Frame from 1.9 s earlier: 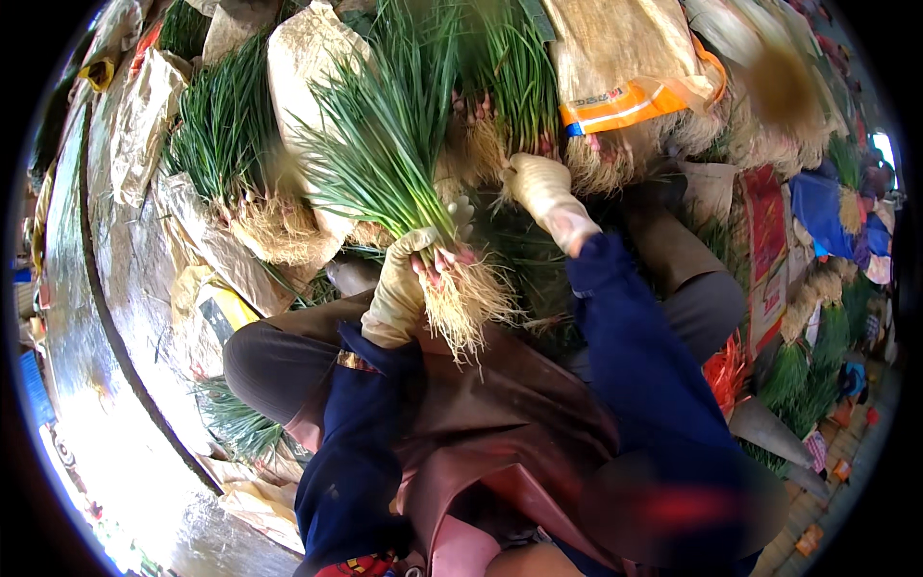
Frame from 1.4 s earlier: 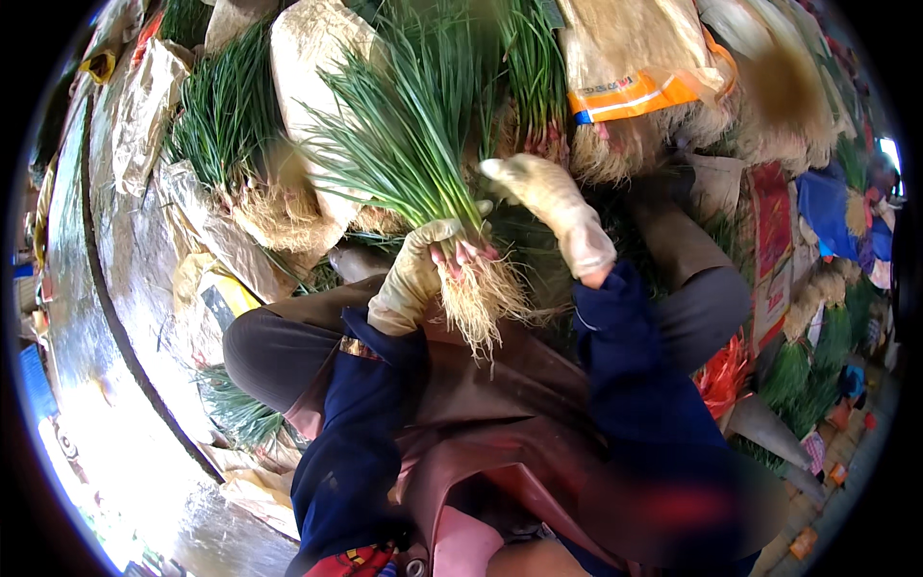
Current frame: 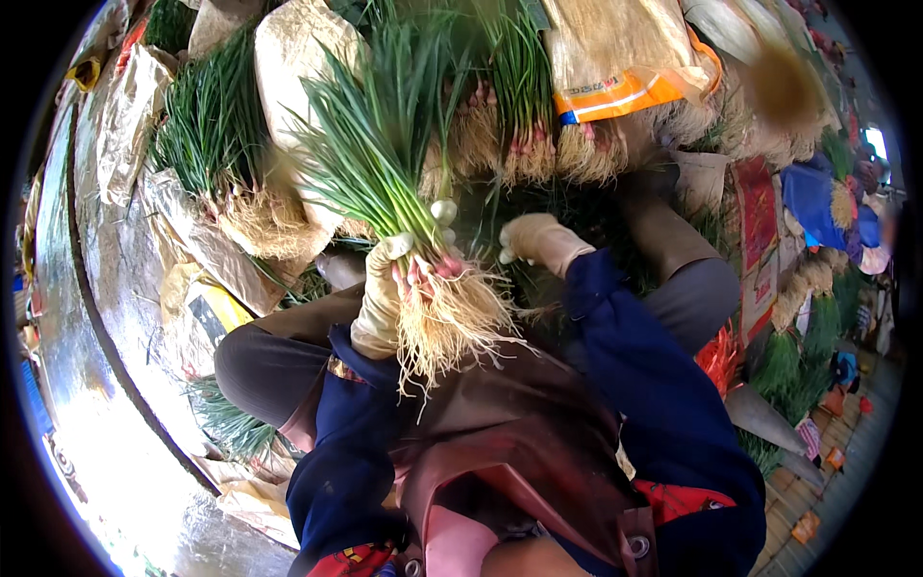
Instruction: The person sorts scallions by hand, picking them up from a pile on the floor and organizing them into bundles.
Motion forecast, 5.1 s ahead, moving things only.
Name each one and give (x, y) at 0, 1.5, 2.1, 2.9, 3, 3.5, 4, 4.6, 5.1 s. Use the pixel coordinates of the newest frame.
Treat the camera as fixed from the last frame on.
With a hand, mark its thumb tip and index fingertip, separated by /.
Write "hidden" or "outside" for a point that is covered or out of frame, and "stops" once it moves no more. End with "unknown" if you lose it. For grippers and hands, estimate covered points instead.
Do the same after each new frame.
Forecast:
large bunch of scallions: (399, 202) (426, 204) (421, 201) (431, 203) (430, 201) (425, 205) (411, 201) (430, 200) (431, 202)
left hand: (403, 244)/(442, 210) (437, 226)/(470, 200) (418, 232)/(446, 203) (440, 228)/(470, 206) (436, 230)/(470, 208) (422, 234)/(461, 202) (410, 232)/(446, 206) (426, 227)/(466, 204) (422, 230)/(460, 204)
right hand: (491, 231)/(505, 229) (485, 250)/(491, 237) (506, 234)/(516, 226) (473, 173)/(479, 168) (481, 162)/(490, 161) (481, 148)/(473, 158) (503, 156)/(528, 169) (476, 154)/(477, 170) (486, 188)/(486, 196)

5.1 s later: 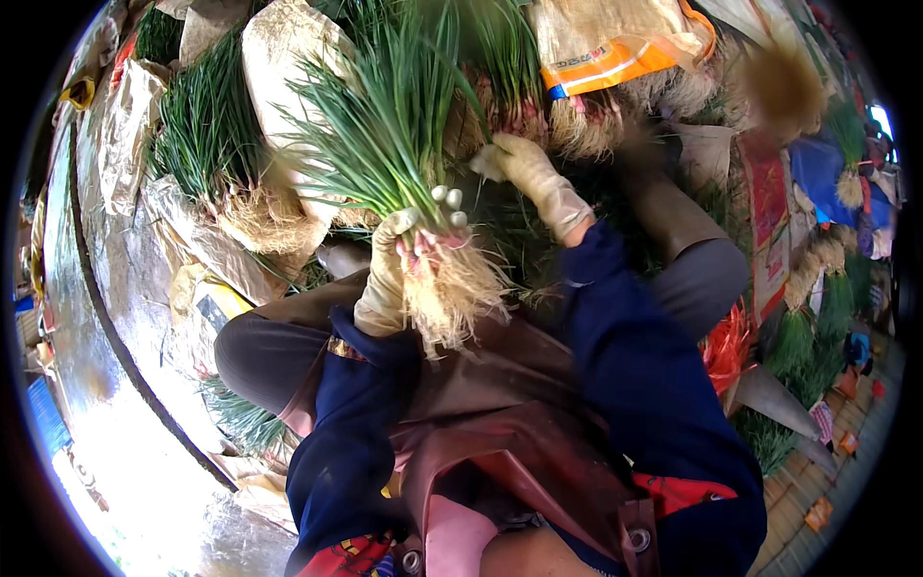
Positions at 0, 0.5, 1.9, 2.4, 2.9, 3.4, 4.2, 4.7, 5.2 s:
large bunch of scallions: (411, 188) (401, 187) (370, 194) (404, 190) (401, 189) (411, 192) (411, 194) (401, 195) (401, 195)
left hand: (403, 216)/(441, 187) (407, 213)/(450, 178) (355, 217)/(380, 194) (408, 213)/(442, 194) (399, 219)/(431, 202) (419, 216)/(448, 196) (408, 222)/(442, 197) (402, 223)/(438, 194) (400, 225)/(444, 195)
right hand: (475, 170)/(476, 179) (497, 104)/(516, 110) (456, 146)/(466, 141) (452, 164)/(467, 164) (488, 112)/(497, 121) (467, 139)/(473, 147) (474, 156)/(475, 144) (504, 108)/(521, 103) (494, 97)/(511, 94)

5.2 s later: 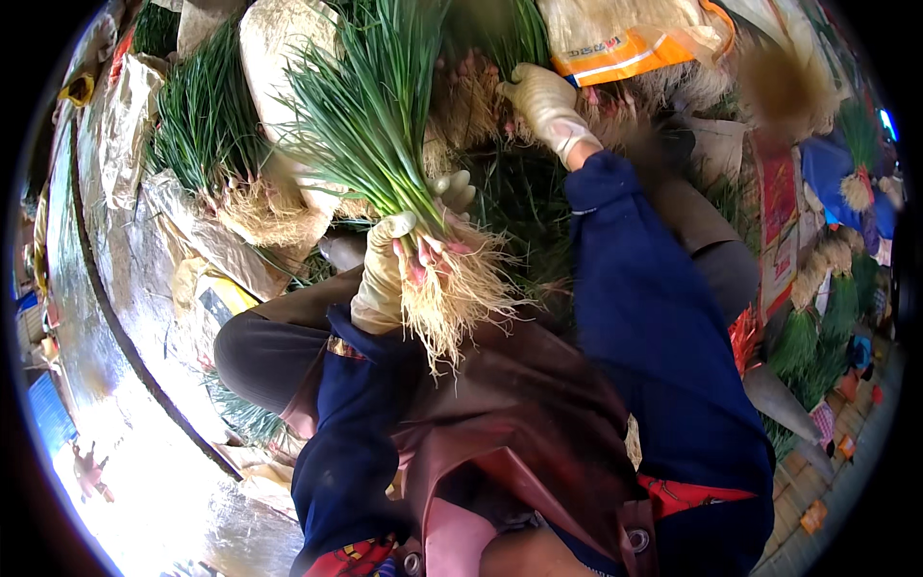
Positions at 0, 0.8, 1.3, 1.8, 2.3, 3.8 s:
large bunch of scallions: (404, 190) (396, 200) (414, 190) (418, 185) (404, 193) (336, 431)
left hand: (403, 222)/(449, 190) (386, 224)/(431, 178) (407, 216)/(442, 210) (418, 212)/(447, 212) (418, 229)/(458, 208) (329, 476)/(343, 427)
right hand: (502, 84)/(519, 81) (504, 137)/(521, 140) (461, 174)/(463, 176) (457, 140)/(460, 147) (527, 92)/(539, 91) outside

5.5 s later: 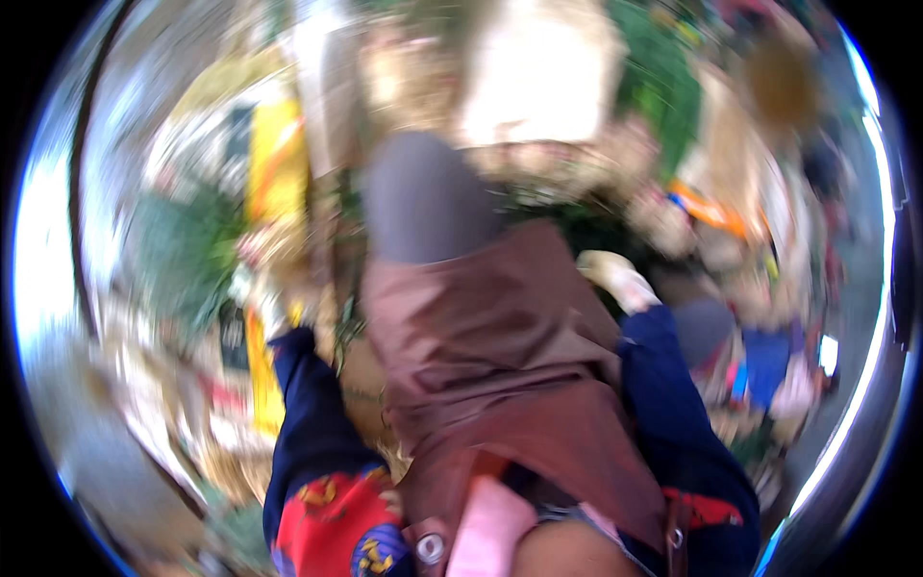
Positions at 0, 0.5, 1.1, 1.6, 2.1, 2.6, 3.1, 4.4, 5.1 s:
large bunch of scallions: (216, 252) (267, 212) stops
plain cream woven sack: (537, 69) (537, 69) (448, 21) (390, 22) (434, 17) stops
small bunch of scallions: hidden hidden hidden hidden hidden hidden hidden (626, 222) (627, 193)
left hand: (283, 232)/(254, 235) (544, 94)/(542, 41) (437, 42)/(440, 49) (299, 64)/(287, 54) (570, 162)/(575, 141) (551, 118)/(553, 94) (606, 215)/(594, 209) (631, 237)/(634, 243) (602, 215)/(610, 216)
right hand: (584, 272)/(586, 270) (644, 198)/(645, 196) (642, 176)/(655, 166) (657, 191)/(669, 179) (551, 47)/(576, 17) (714, 107)/(698, 89) (669, 215)/(673, 223) (642, 206)/(627, 204) (651, 197)/(656, 202)

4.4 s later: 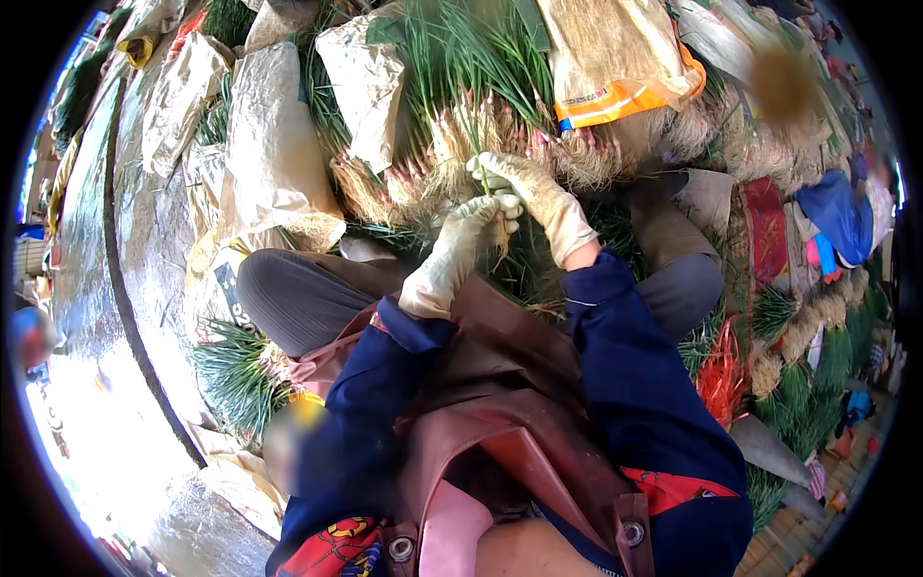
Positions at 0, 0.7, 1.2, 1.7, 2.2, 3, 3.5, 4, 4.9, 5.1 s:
small bunch of scallions: (487, 188) (438, 172) (464, 177) (471, 185) (465, 197) (445, 195) (451, 221) (441, 214) (408, 163) (433, 180)
left hand: (495, 199)/(511, 199) (420, 212)/(431, 206) (466, 201)/(478, 204) (467, 223)/(486, 225) (454, 240)/(457, 251) (474, 216)/(481, 220) (467, 233)/(487, 233) (444, 233)/(464, 239) (451, 168)/(469, 170) (467, 184)/(482, 186)
right hand: (492, 161)/(486, 168) (539, 132)/(551, 132) (476, 168)/(482, 167) (475, 190)/(459, 208) (465, 219)/(461, 225) (478, 206)/(465, 196) (509, 176)/(516, 185) (469, 172)/(458, 194) (519, 162)/(524, 163) (475, 199)/(476, 195)

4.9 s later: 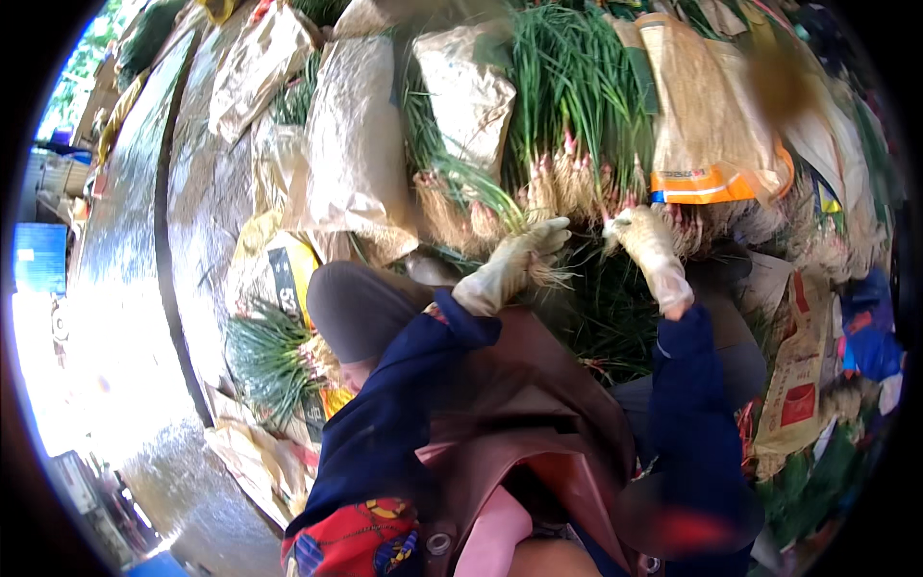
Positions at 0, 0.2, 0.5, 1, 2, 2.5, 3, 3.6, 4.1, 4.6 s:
small bunch of scallions: (500, 205) (520, 224) (522, 228) (402, 184) (460, 192) (481, 200) (471, 191) (483, 171) (508, 205) (503, 233)
left hand: (543, 220)/(559, 225) (554, 237)/(566, 240) (554, 241)/(564, 245) (417, 172)/(440, 165) (483, 194)/(498, 191) (502, 210)/(516, 210) (495, 219)/(500, 218) (519, 180)/(516, 178) (536, 216)/(539, 212) (539, 255)/(541, 252)
right hand: (605, 223)/(609, 223) (558, 253)/(559, 248) (568, 199)/(564, 203) (605, 230)/(625, 233) (550, 178)/(565, 177) (501, 158)/(491, 173) (568, 205)/(576, 219) (548, 184)/(548, 192) (539, 178)/(551, 181) (555, 221)/(563, 224)

